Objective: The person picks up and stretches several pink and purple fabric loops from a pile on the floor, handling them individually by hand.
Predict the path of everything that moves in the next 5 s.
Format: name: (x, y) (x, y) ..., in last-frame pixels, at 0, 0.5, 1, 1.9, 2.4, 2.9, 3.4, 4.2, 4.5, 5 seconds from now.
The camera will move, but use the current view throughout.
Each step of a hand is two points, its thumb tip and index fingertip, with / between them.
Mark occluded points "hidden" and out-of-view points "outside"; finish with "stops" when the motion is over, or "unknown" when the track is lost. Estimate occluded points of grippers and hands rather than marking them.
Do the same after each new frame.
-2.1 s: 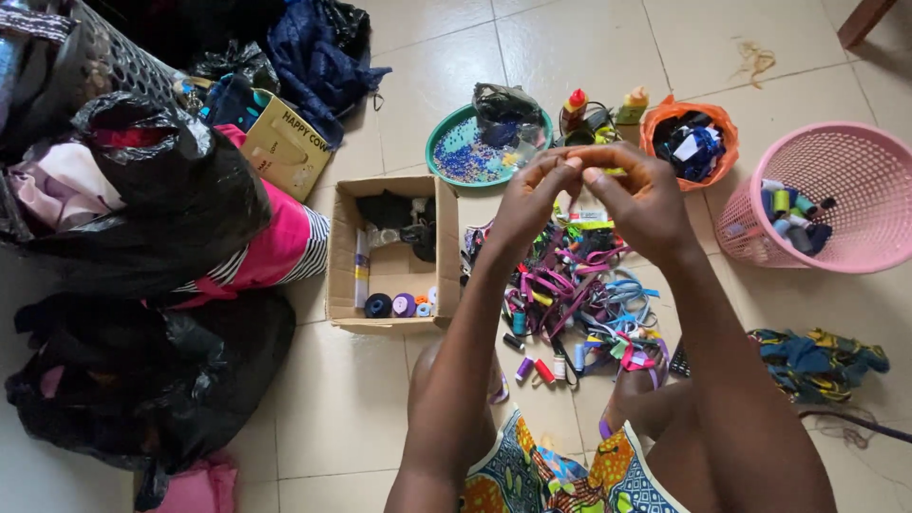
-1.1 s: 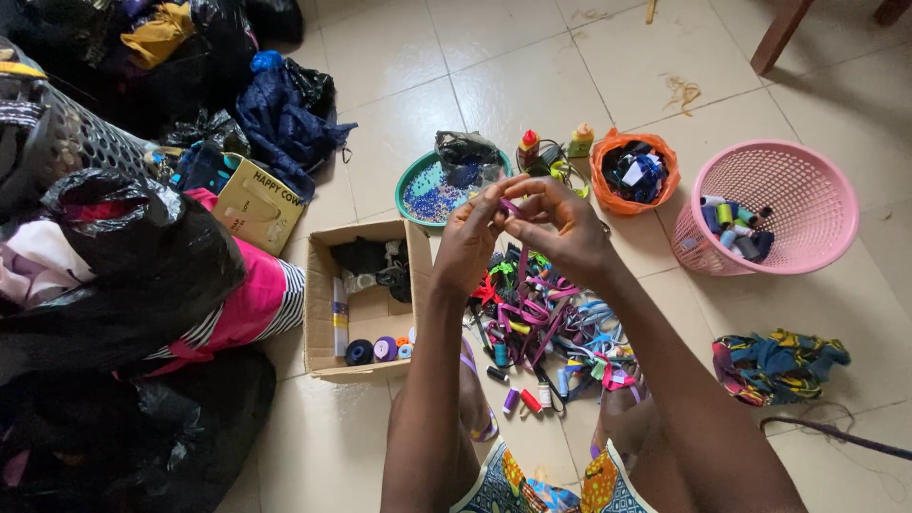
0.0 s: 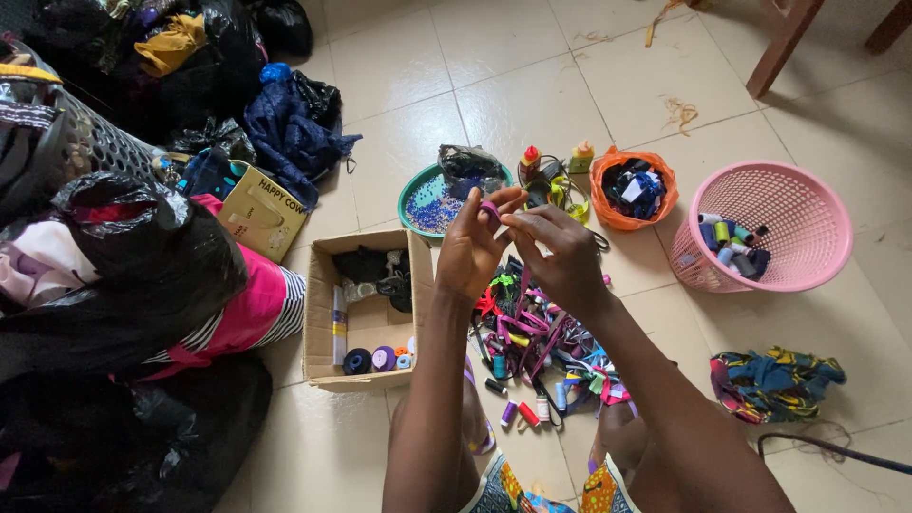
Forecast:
magenta fabric ribbon: (490, 212) (488, 197) (519, 200) (528, 167) (462, 217) (504, 227) (509, 233) (509, 222) (499, 218) (484, 213)
left hand: (470, 193)/(502, 200) (469, 195)/(497, 187) (504, 210)/(515, 196) (379, 201)/(399, 197) (446, 204)/(467, 198) (485, 199)/(519, 197) (497, 204)/(529, 203) (488, 203)/(520, 193) (476, 199)/(514, 195) (456, 197)/(479, 221)
right hand: (514, 231)/(507, 215) (506, 239)/(502, 223) (549, 210)/(529, 202) (770, 141)/(735, 124) (509, 259)/(501, 237) (515, 236)/(507, 214) (516, 233)/(509, 221) (515, 242)/(511, 206) (522, 231)/(518, 217) (512, 235)/(503, 220)

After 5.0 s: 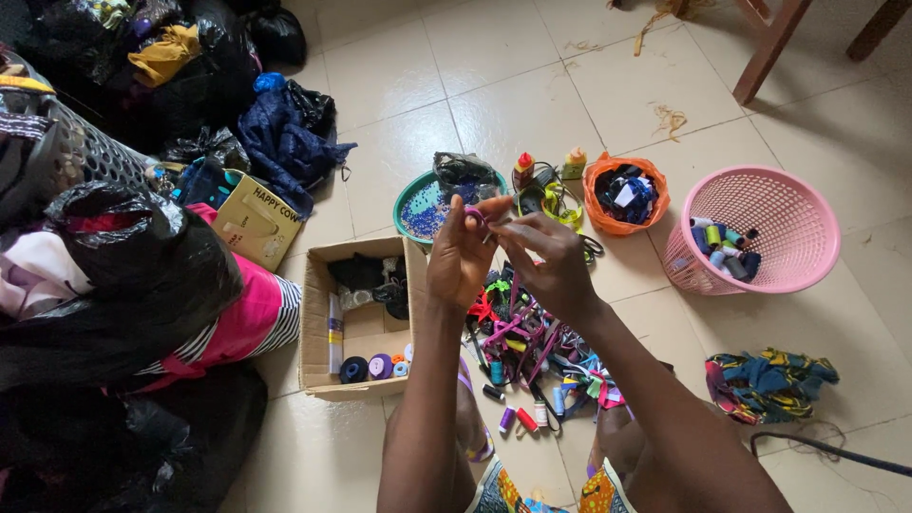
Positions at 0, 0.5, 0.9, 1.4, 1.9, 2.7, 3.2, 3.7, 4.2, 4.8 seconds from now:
magenta fabric ribbon: (476, 218) (477, 206) (506, 211) (531, 203) (495, 197) (478, 219) (503, 233) (510, 239) (513, 235) (489, 222)
left hand: (448, 203)/(471, 226) (462, 204)/(479, 188) (497, 221)/(506, 215) (518, 230)/(521, 228) (335, 213)/(350, 216) (465, 201)/(484, 192) (499, 212)/(519, 207) (504, 216)/(523, 206) (497, 222)/(518, 214) (468, 203)/(504, 203)
right hand: (504, 240)/(495, 224) (501, 242)/(489, 233) (535, 217)/(515, 210) (559, 200)/(535, 192) (676, 157)/(662, 162) (508, 479)/(470, 448) (518, 231)/(507, 209) (517, 231)/(508, 220) (517, 232)/(502, 219) (511, 234)/(510, 219)

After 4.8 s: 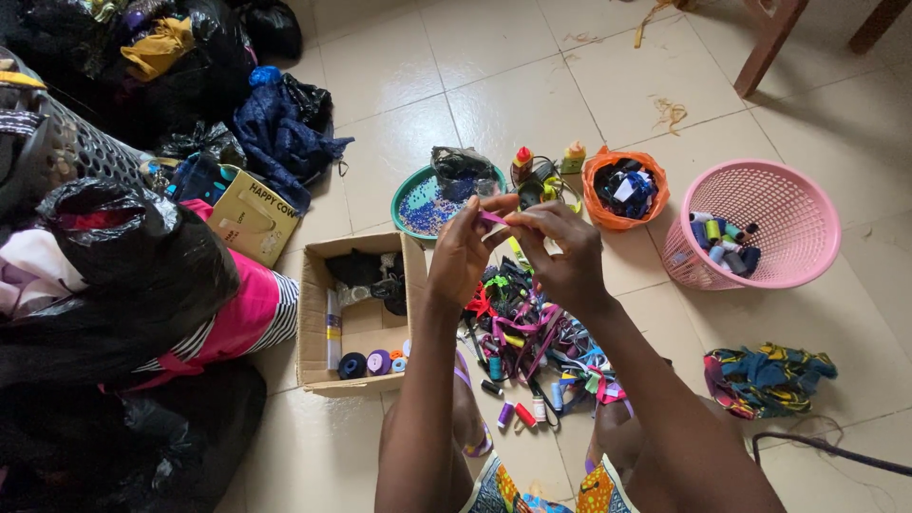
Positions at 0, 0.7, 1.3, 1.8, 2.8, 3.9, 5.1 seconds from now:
magenta fabric ribbon: (490, 218) (478, 204) (494, 206) (538, 197) (481, 220) (508, 233) (484, 222)
left hand: (469, 198)/(505, 199) (454, 197)/(479, 202) (483, 210)/(497, 195) (522, 236)/(519, 237) (469, 205)/(494, 194) (489, 206)/(516, 201) (463, 199)/(497, 197)
right hand: (513, 230)/(511, 215) (498, 235)/(495, 223) (515, 228)/(501, 220) (578, 188)/(550, 179) (519, 240)/(517, 221) (511, 224)/(501, 213) (504, 232)/(502, 220)

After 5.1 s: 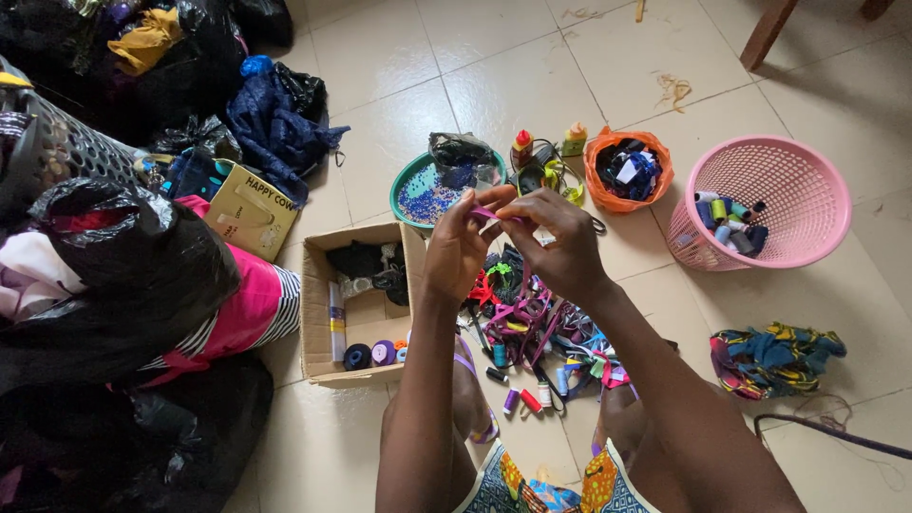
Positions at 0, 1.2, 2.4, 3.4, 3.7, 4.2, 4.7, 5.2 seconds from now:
magenta fabric ribbon: (484, 215) (471, 200) (520, 154) (490, 218) (495, 223) (496, 220) (489, 209) (473, 209)
left hand: (462, 193)/(497, 190) (448, 194)/(469, 182) (319, 210)/(337, 186) (479, 193)/(505, 188) (485, 195)/(513, 191) (477, 195)/(510, 192) (460, 189)/(491, 190) (445, 190)/(478, 200)
right hand: (505, 225)/(502, 213) (496, 235)/(485, 225) (747, 123)/(719, 113) (501, 219)/(492, 200) (504, 222)/(496, 206) (505, 216)/(495, 203) (499, 230)/(491, 192) (497, 225)/(494, 214)

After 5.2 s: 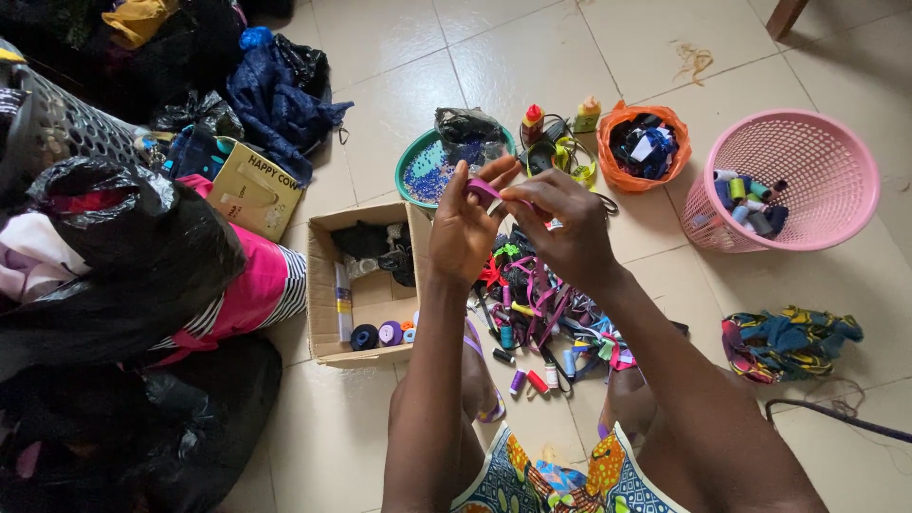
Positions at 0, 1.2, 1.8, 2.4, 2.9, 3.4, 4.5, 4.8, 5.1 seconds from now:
magenta fabric ribbon: (483, 188) (493, 170) (534, 172) (524, 140) (453, 188) (495, 205) (488, 199) (489, 196) (482, 193)
left hand: (454, 168)/(488, 179) (480, 176)/(494, 158) (528, 200)/(520, 197) (295, 196)/(308, 185) (421, 172)/(466, 165) (478, 171)/(509, 177) (462, 170)/(505, 184) (470, 171)/(509, 175) (465, 170)/(499, 172)
right hand: (509, 204)/(506, 193) (520, 197)/(505, 189) (556, 166)/(534, 160) (778, 86)/(754, 72) (534, 229)/(540, 223) (501, 215)/(497, 188) (513, 204)/(507, 194) (514, 198)/(507, 185) (513, 200)/(500, 183)

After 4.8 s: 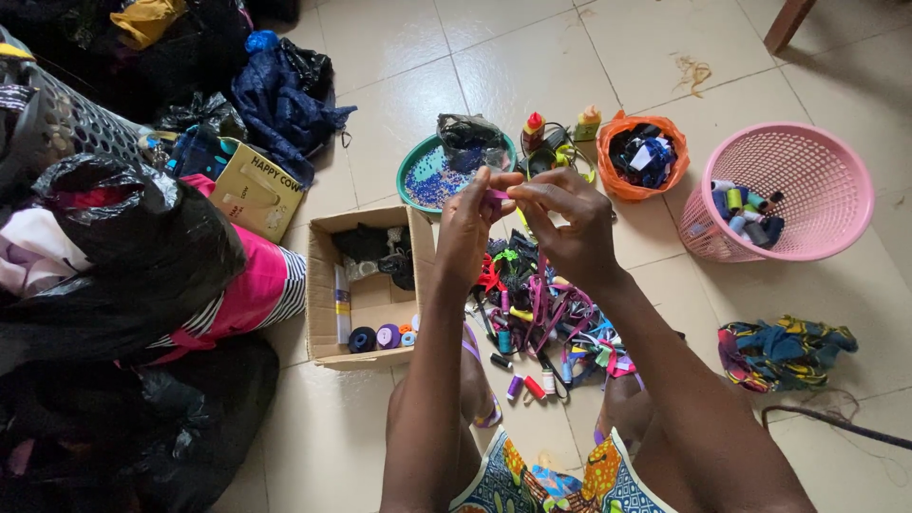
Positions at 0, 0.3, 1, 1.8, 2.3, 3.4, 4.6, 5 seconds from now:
magenta fabric ribbon: (494, 198) (488, 195) (477, 195) (478, 177) (505, 177) (532, 145) (502, 210) (509, 207)
left hand: (477, 172)/(515, 178) (471, 172)/(505, 175) (453, 172)/(493, 181) (455, 171)/(483, 167) (492, 185)/(505, 172) (297, 191)/(313, 197) (483, 173)/(507, 184) (494, 178)/(523, 182)
right hand: (520, 200)/(513, 187) (519, 202)/(506, 185) (503, 215)/(491, 199) (499, 221)/(493, 209) (531, 194)/(515, 189) (819, 97)/(791, 77) (505, 214)/(498, 195) (511, 203)/(503, 189)

